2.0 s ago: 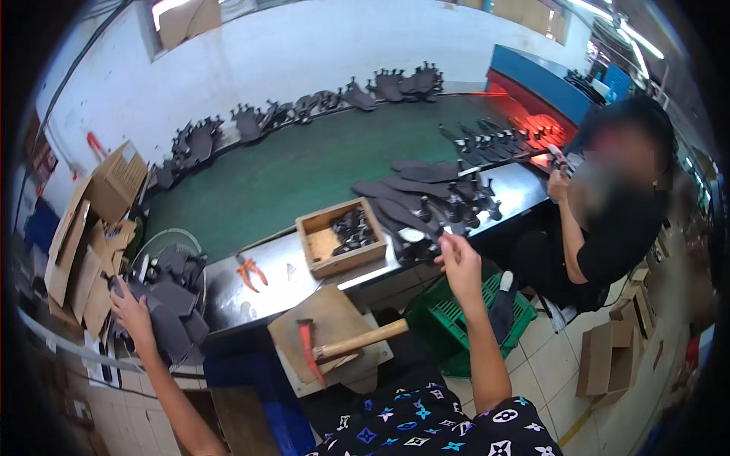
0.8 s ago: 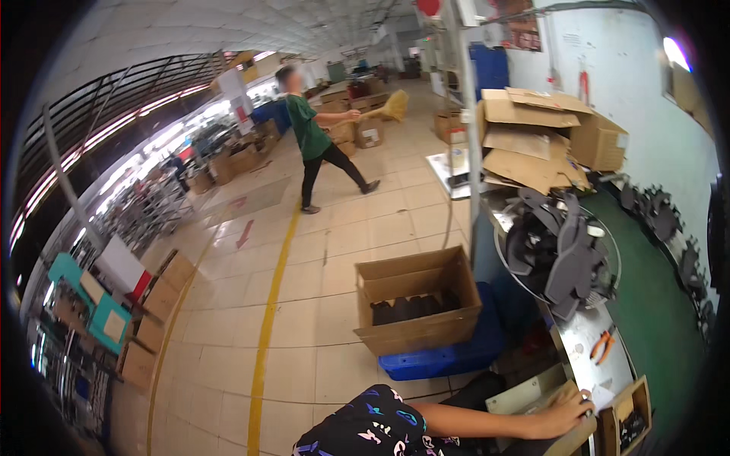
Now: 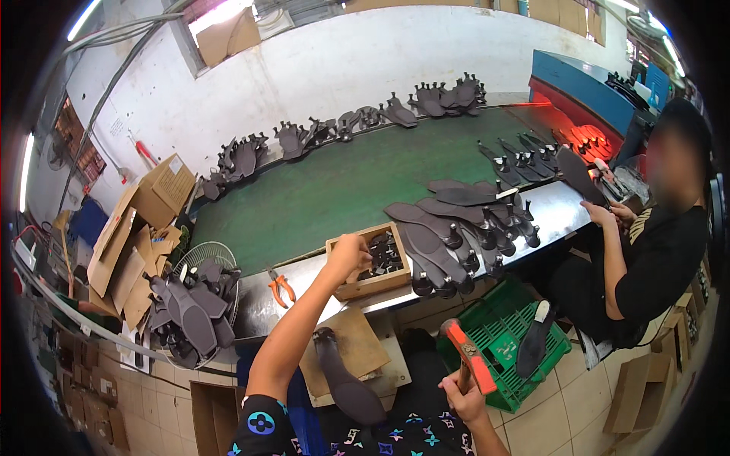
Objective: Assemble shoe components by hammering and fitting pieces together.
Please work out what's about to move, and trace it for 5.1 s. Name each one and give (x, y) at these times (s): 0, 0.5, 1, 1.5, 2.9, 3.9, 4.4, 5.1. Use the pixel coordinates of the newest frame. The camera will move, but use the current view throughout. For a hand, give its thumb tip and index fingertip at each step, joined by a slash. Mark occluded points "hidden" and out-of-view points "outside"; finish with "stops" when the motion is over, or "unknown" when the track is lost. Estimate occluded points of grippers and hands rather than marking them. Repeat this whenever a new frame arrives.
red-headed hammer with wooden handle: (467, 365) (444, 322) (423, 334) (420, 320) (342, 321) (378, 320) (346, 360) (346, 360)
dark gray heeled shoe sole: (346, 384) (346, 384) (346, 384) (346, 384) (359, 380) (358, 391) (367, 450) outside
small black heel tip: hidden hidden (336, 374) (341, 371) (331, 333) (346, 368) (348, 407) (358, 418)
left hand: (364, 257)/(362, 251) (349, 257)/(347, 249) (321, 373)/(319, 357) (327, 383)/(326, 374) (333, 339)/(331, 328) (343, 380)/(345, 366) (348, 419)/(373, 425) (359, 428)/(380, 439)
right hand: (444, 380)/(442, 383) (401, 336)/(394, 323) (344, 378)/(340, 356) (346, 379)/(347, 366) (347, 353)/(339, 327) (377, 351)/(367, 328) (347, 404)/(339, 405) (356, 403)/(343, 424)

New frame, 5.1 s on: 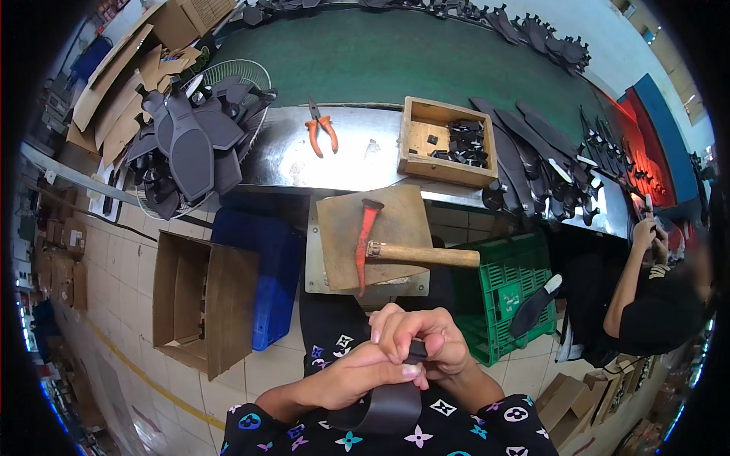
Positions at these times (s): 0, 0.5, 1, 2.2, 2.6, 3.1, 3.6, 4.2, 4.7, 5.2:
red-headed hammer with wooden handle: (394, 252) (394, 252) (394, 252) (390, 260) (496, 342) (518, 304) (537, 278) (477, 235) (414, 183) (370, 214)
dark gray heeled shoe sole: (391, 404) (230, 69) hidden hidden hidden hidden hidden hidden hidden hidden
dark gray heeled shoe sole: hidden hidden (503, 173) (255, 184) (363, 271) (364, 263) (364, 263) (364, 263) (386, 281) (393, 293)
small black heel tip: (416, 349) (144, 80) hidden hidden hidden hidden hidden hidden hidden hidden
small black heel tip: hidden hidden hidden hidden hidden hidden hidden (409, 257) (384, 204) hidden
left hand: (410, 361)/(424, 377) (155, 72)/(163, 73) (224, 72)/(221, 51) (150, 125)/(137, 87) (381, 179)/(378, 154) (421, 141)/(415, 139) (430, 138)/(429, 134) (387, 265)/(400, 263) (382, 218)/(380, 198) (380, 228)/(372, 207)
right hand: (445, 336)/(394, 353) (469, 269)/(451, 261) (502, 213)/(520, 197) (411, 286)/(432, 264) (472, 333)/(470, 332) (491, 288)/(486, 284) (509, 260)/(500, 250) (421, 270)/(419, 256) (394, 212)/(394, 197) (393, 227)/(386, 204)

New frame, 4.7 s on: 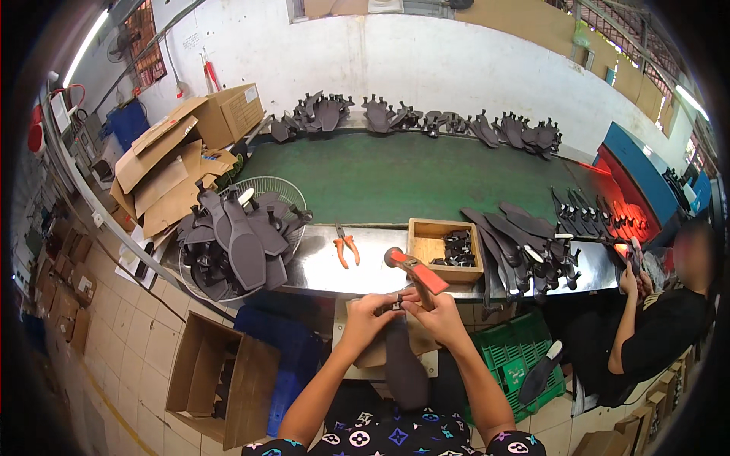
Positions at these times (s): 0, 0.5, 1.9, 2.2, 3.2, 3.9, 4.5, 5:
red-headed hammer with wooden handle: (420, 283) (389, 307) (406, 323) (400, 348) (400, 348) (400, 348) (401, 335) (504, 401)
dark gray heeled shoe sole: (403, 359) (408, 369) (410, 429) (409, 431) (274, 126) hidden hidden hidden
dark gray heeled shoe sole: (488, 264) (488, 264) (488, 264) (488, 264) (488, 264) (486, 266) (367, 322) (382, 349)
small black heel tip: (398, 301) hidden (418, 388) (421, 394) hidden hidden hidden hidden
left hand: (397, 312)/(395, 297) (395, 320)/(389, 305) (414, 400)/(406, 404) (418, 409)/(433, 417) (253, 151)/(262, 147) (375, 298)/(391, 284) (359, 306)/(347, 283) (434, 263)/(438, 248)
right hand: (406, 305)/(405, 295) (406, 316)/(400, 299) (432, 343)/(421, 321) (418, 383)/(402, 373) (554, 331)/(544, 328) (481, 300)/(482, 294) (427, 368)/(438, 331) (482, 407)/(485, 398)

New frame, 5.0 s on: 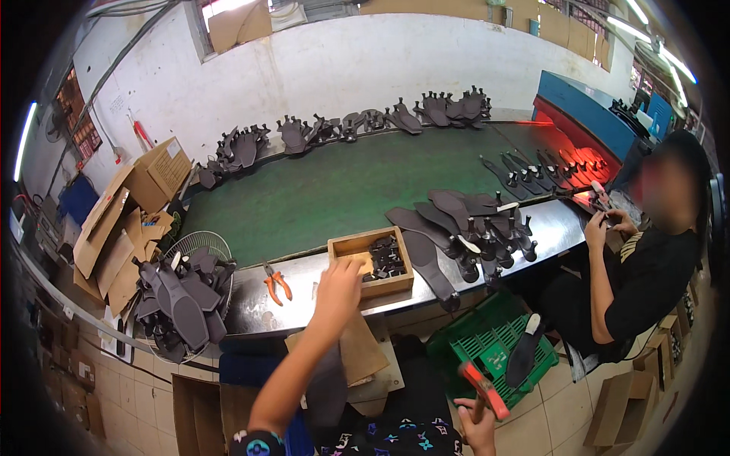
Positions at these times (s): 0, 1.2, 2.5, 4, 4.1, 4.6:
red-headed hammer with wooden handle: (481, 397) (388, 309) (351, 344) (355, 376) stops
dark gray heeled shoe sole: (326, 385) (326, 385) (338, 392) outside outside (198, 254)
small black heel tip: hidden (341, 336) (329, 335) outside outside hidden
left hand: (360, 281)/(359, 265) (318, 338)/(304, 325) (333, 345)/(330, 331) outside outside (177, 261)/(168, 252)
right hand: (459, 408)/(460, 397) (345, 343)/(343, 333) (358, 373)/(354, 345) outside/(343, 444) outside (406, 348)/(403, 323)

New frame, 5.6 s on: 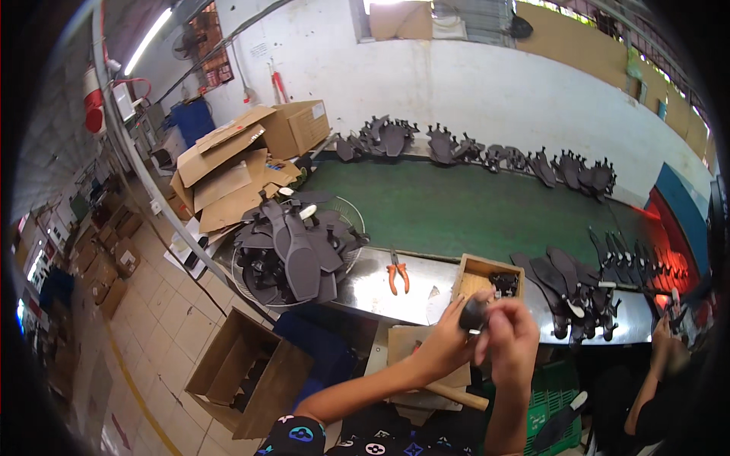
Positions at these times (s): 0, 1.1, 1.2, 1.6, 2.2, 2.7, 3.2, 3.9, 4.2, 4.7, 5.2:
red-headed hammer with wooden handle: (437, 389) (533, 419) (537, 407) (533, 342) (454, 320) (438, 331) (456, 327) (457, 356) (471, 359) (421, 372) (421, 372)
dark gray heeled shoe sole: (476, 312) (486, 386) (486, 386) (486, 386) (426, 390) (422, 390) (419, 388) (423, 387) (422, 390) (388, 455) outside
small black heel tip: hidden hidden (490, 284) (500, 347) (439, 331) (438, 336) (437, 340) (434, 339) (432, 365) (426, 424) outside
left hand: (479, 344)/(484, 300) (479, 288)/(475, 282) (489, 282)/(480, 282) (494, 347)/(490, 347) (439, 339)/(437, 328) (432, 345)/(432, 335) (435, 347)/(437, 332) (432, 357)/(415, 305) (430, 356)/(436, 341) (419, 436)/(416, 442) outside
right hand: (499, 322)/(495, 310) (525, 416)/(533, 406) (529, 402)/(539, 389) (502, 358)/(504, 342) (447, 335)/(447, 327) (444, 347)/(445, 333) (452, 354)/(457, 335) (460, 386)/(468, 355) (464, 385)/(469, 370) (438, 410)/(432, 388) outside

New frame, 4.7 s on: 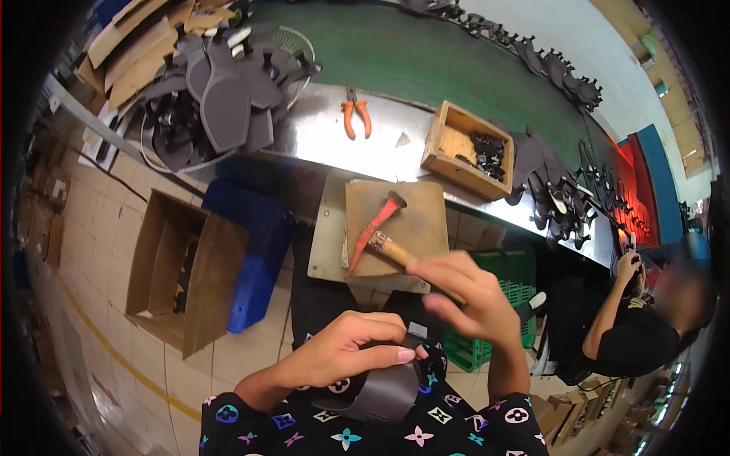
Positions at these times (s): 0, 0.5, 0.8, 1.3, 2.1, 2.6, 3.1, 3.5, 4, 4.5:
red-headed hammer with wooden handle: (388, 247) (388, 247) (388, 247) (388, 247) (388, 247) (388, 247) (428, 275) (495, 321) (519, 284) (520, 256)
dark gray heeled shoe sole: (382, 393) (382, 433) (380, 439) (274, 10) hidden hidden hidden hidden hidden hidden
dark gray heeled shoe sole: (522, 167) (522, 167) (522, 167) (522, 167) (515, 150) (500, 200) (390, 240) (396, 244) stops
small black heel tip: (416, 332) (446, 409) (442, 405) hidden hidden hidden hidden hidden hidden hidden
small black heel tip: hidden hidden hidden hidden hidden hidden hidden hidden (478, 138) (454, 256)
left hand: (412, 351)/(405, 357) (415, 421)/(426, 421) (419, 411)/(423, 402) outside (430, 201)/(427, 140) (475, 248)/(466, 175) (387, 213)/(373, 181) (451, 161)/(447, 152) (478, 132)/(473, 139) (443, 253)/(440, 252)
right hand: (425, 307)/(416, 275) (445, 410)/(435, 389) (451, 402)/(438, 377) (517, 260)/(521, 246) (504, 164)/(510, 165) (575, 224)/(538, 192) (448, 300)/(454, 287) (477, 320)/(476, 320) (503, 274)/(504, 262) (464, 262)/(465, 244)

